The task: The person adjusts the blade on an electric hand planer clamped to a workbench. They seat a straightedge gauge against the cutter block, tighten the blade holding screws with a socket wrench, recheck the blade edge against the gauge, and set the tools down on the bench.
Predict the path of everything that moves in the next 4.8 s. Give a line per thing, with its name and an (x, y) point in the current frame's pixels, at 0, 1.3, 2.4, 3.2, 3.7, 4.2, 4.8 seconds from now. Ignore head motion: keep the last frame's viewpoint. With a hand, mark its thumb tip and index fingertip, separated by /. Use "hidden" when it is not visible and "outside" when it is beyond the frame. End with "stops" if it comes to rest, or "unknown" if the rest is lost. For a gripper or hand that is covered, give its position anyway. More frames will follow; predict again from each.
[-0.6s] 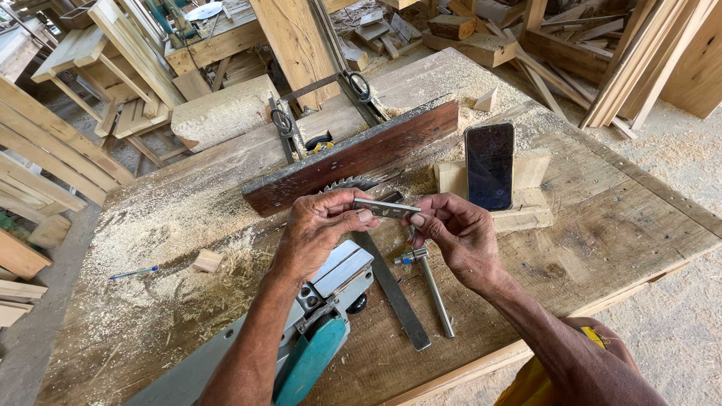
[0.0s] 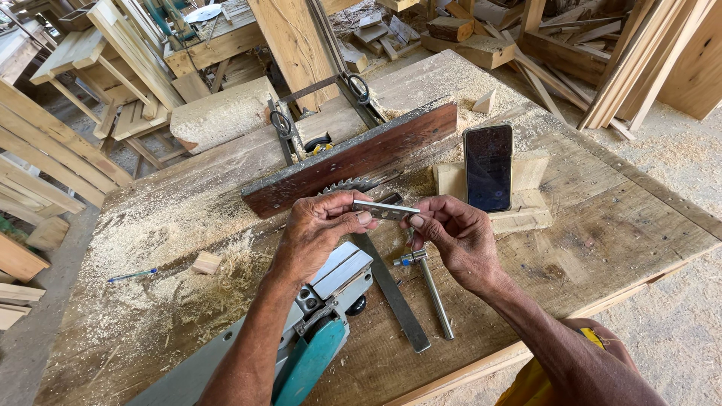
slotted metal planer blade: (386, 210) (385, 209) (383, 214) (407, 225) (401, 225) (393, 220) (374, 255)
left hand: (365, 218)/(370, 200) (363, 217)/(370, 198) (366, 215)/(371, 197) (392, 226)/(400, 210) (385, 222)/(395, 208) (382, 218)/(395, 211) (363, 264)/(365, 258)
right hand: (418, 221)/(412, 213) (416, 222)/(410, 217) (411, 236)/(404, 226) (424, 258)/(430, 239) (418, 259)/(422, 244) (412, 269)/(407, 245) (395, 259)/(391, 256)

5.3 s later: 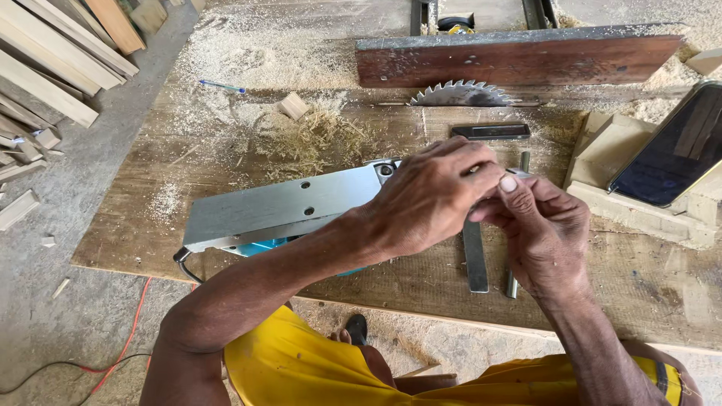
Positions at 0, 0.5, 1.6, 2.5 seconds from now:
slotted metal planer blade: (505, 173) (495, 182) (454, 161) (444, 163)
left hand: (485, 188)/(497, 177) (405, 146)/(392, 163) (396, 161)/(396, 158) (389, 161)/(389, 165)
right hand: (512, 187)/(497, 184) (517, 180)/(505, 182) (469, 179)/(457, 164) (458, 180)/(449, 163)

